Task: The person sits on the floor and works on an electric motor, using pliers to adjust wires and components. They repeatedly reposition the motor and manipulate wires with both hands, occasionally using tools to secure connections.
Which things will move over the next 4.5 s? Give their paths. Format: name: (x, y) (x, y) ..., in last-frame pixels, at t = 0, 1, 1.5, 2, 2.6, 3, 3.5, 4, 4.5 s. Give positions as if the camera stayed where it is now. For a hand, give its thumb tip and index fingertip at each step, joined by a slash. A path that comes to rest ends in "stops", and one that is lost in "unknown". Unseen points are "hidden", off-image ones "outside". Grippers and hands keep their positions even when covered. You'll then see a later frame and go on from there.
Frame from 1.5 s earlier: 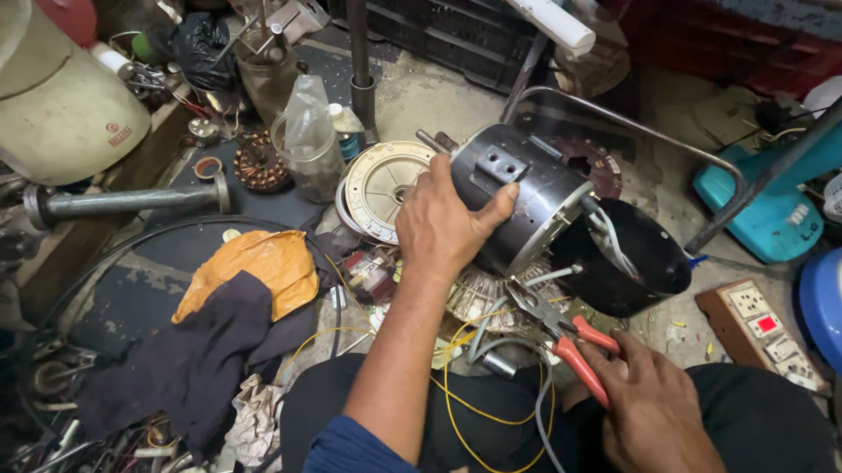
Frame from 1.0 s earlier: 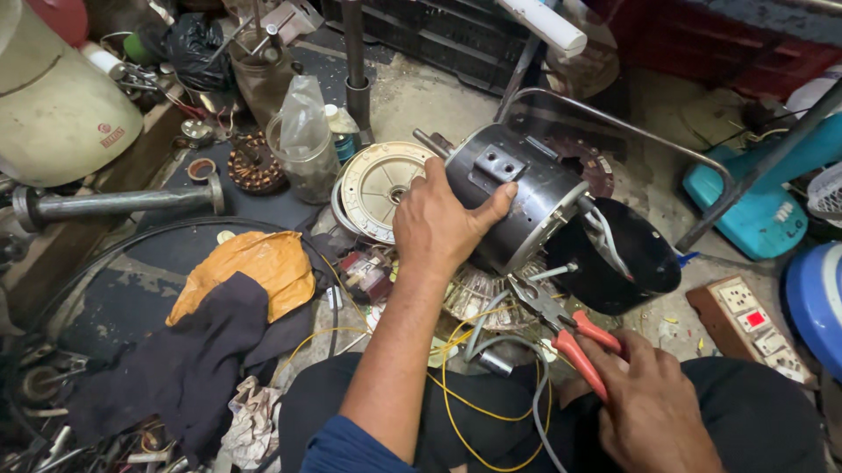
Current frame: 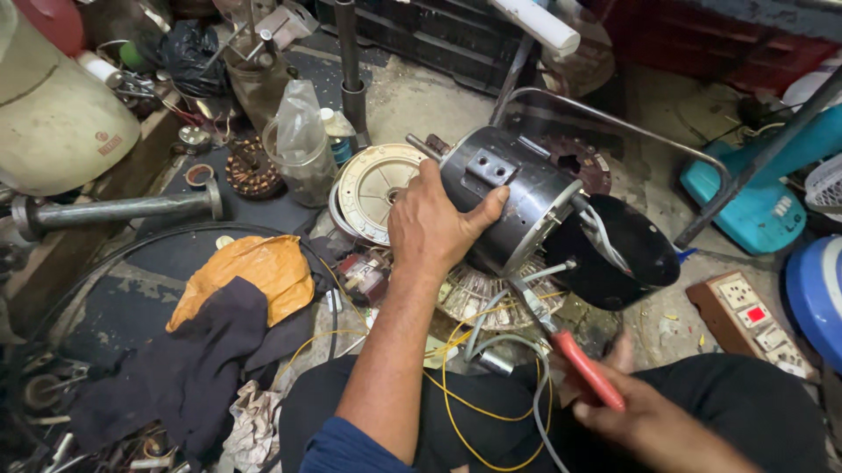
right hand: (588, 410)/(574, 354) (601, 415)/(578, 338) (599, 414)/(577, 347) (600, 423)/(573, 358) (589, 421)/(568, 370) (589, 418)/(569, 355) (588, 424)/(563, 356) (592, 431)/(567, 380) (581, 422)/(562, 368)

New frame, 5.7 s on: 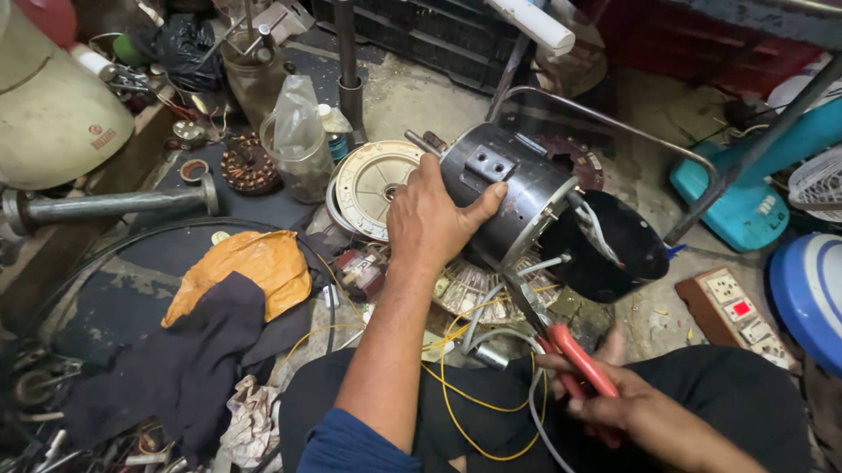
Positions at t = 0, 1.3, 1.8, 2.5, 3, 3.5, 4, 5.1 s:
red-handled pliers: (553, 336) (557, 324) (553, 334) (561, 327) (556, 324) (555, 328) (566, 319) (554, 333)
right hand: (576, 412)/(553, 361) (593, 406)/(574, 338) (568, 401)/(556, 342) (596, 402)/(577, 341) (589, 402)/(566, 323) (579, 401)/(559, 335) (605, 398)/(575, 326) (589, 403)/(566, 345)

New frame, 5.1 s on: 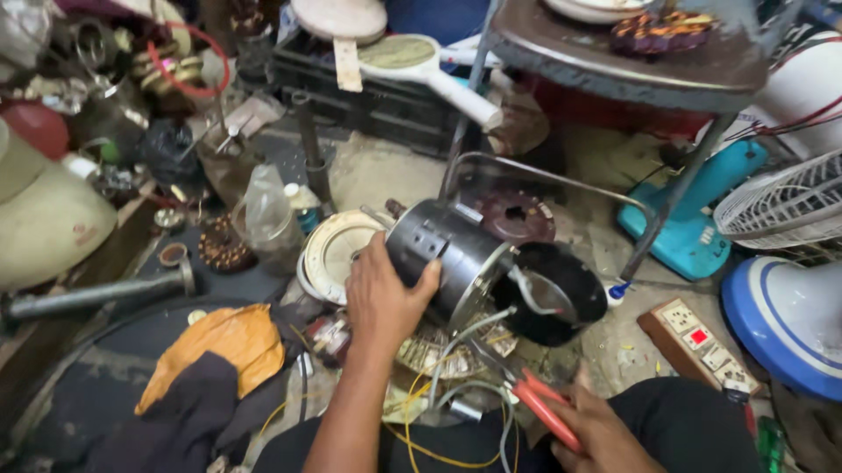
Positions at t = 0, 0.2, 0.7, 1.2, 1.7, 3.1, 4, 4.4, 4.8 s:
dark cylindrical electric motor: (447, 263) (460, 277) (438, 284) (443, 284) stops
red-handled pliers: (521, 382) (590, 366) (563, 310) (558, 310) (562, 304) stops
left hand: (438, 266)/(386, 234) (449, 271)/(406, 218) (467, 223)/(431, 207) (459, 222)/(423, 217) (463, 219)/(427, 216) stops
right hand: (563, 452)/(533, 394) (603, 412)/(586, 353) (603, 368)/(582, 307) (581, 379)/(556, 328) (597, 371)/(569, 309) (607, 366)/(578, 313) (600, 371)/(569, 314) (604, 372)/(573, 311) (607, 364)/(574, 299)

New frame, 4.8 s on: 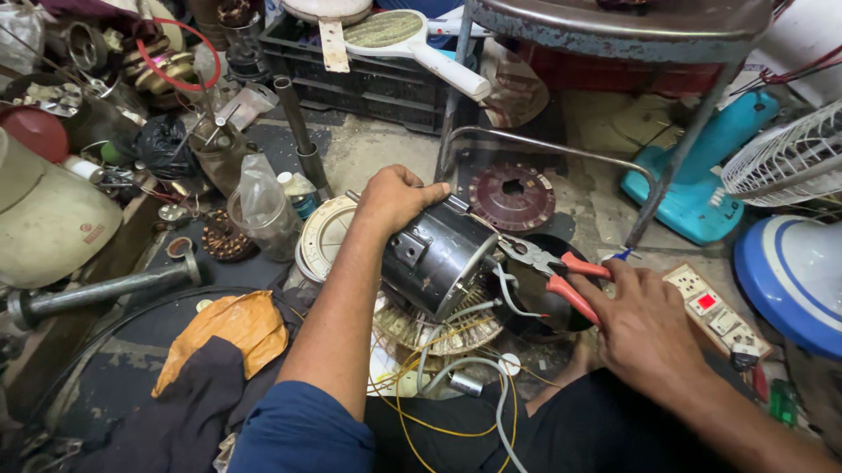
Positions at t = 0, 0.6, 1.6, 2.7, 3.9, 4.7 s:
right hand: (600, 328)/(563, 265) (589, 340)/(568, 292) (599, 333)/(560, 271) (586, 340)/(567, 288) (601, 336)/(561, 273) (610, 318)/(583, 262)

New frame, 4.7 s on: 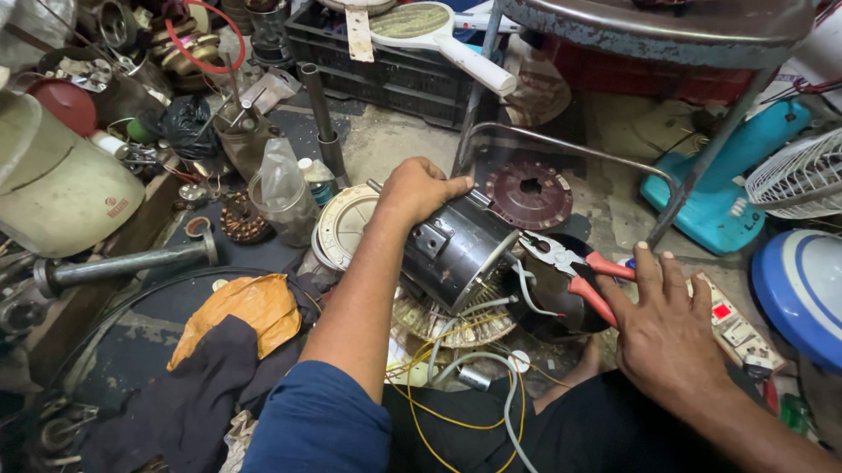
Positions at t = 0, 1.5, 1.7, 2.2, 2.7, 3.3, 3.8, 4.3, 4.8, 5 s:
red-handled pliers: (580, 269) (578, 269) (580, 273) (576, 270) (579, 270) (682, 391) (702, 377) stops
left hand: (469, 186)/(438, 188) (470, 186)/(440, 189) (469, 187)/(440, 189) (471, 186)/(442, 190) (468, 180)/(436, 177) (393, 164)/(412, 181) (388, 182)/(399, 164) (370, 162)/(386, 172) (380, 174)/(399, 166) (392, 179)/(405, 171)
right hand: (625, 322)/(602, 263) (636, 325)/(606, 291) (629, 338)/(603, 319) (630, 330)/(605, 289) (633, 334)/(600, 286) (636, 396)/(651, 355) (650, 378)/(670, 342) (656, 378)/(673, 344) (658, 383)/(672, 347) (659, 386)/(672, 352)

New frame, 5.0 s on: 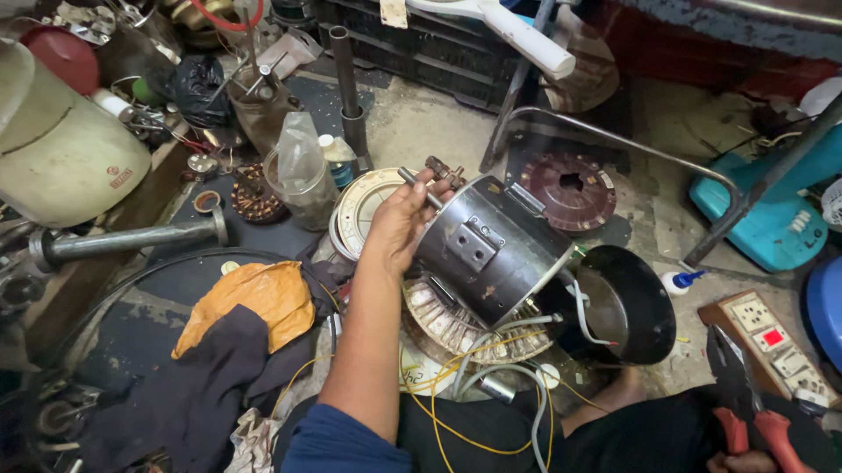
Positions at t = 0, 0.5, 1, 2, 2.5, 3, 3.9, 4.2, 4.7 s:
dark cylindrical electric motor: (493, 251) (492, 251) (493, 249) (498, 253) (497, 252) (497, 252) (509, 258) stops
red-handled pliers: (746, 407) (717, 427) (610, 374) (601, 354) (595, 365) (599, 373) (628, 347) (628, 342) (633, 362)
left hand: (426, 170)/(439, 161) (432, 167)/(433, 182) (430, 174)/(440, 173) (494, 277)/(431, 203) (496, 278)/(435, 202) (496, 270)/(437, 204) (520, 278)/(441, 223) stops
right hand: (695, 414)/(710, 375) (667, 435)/(671, 387) (657, 461)/(628, 385) (638, 450)/(610, 366) (626, 459)/(598, 378) (627, 470)/(599, 391) (676, 437)/(642, 354) (675, 425)/(638, 347) (684, 457)/(640, 375)

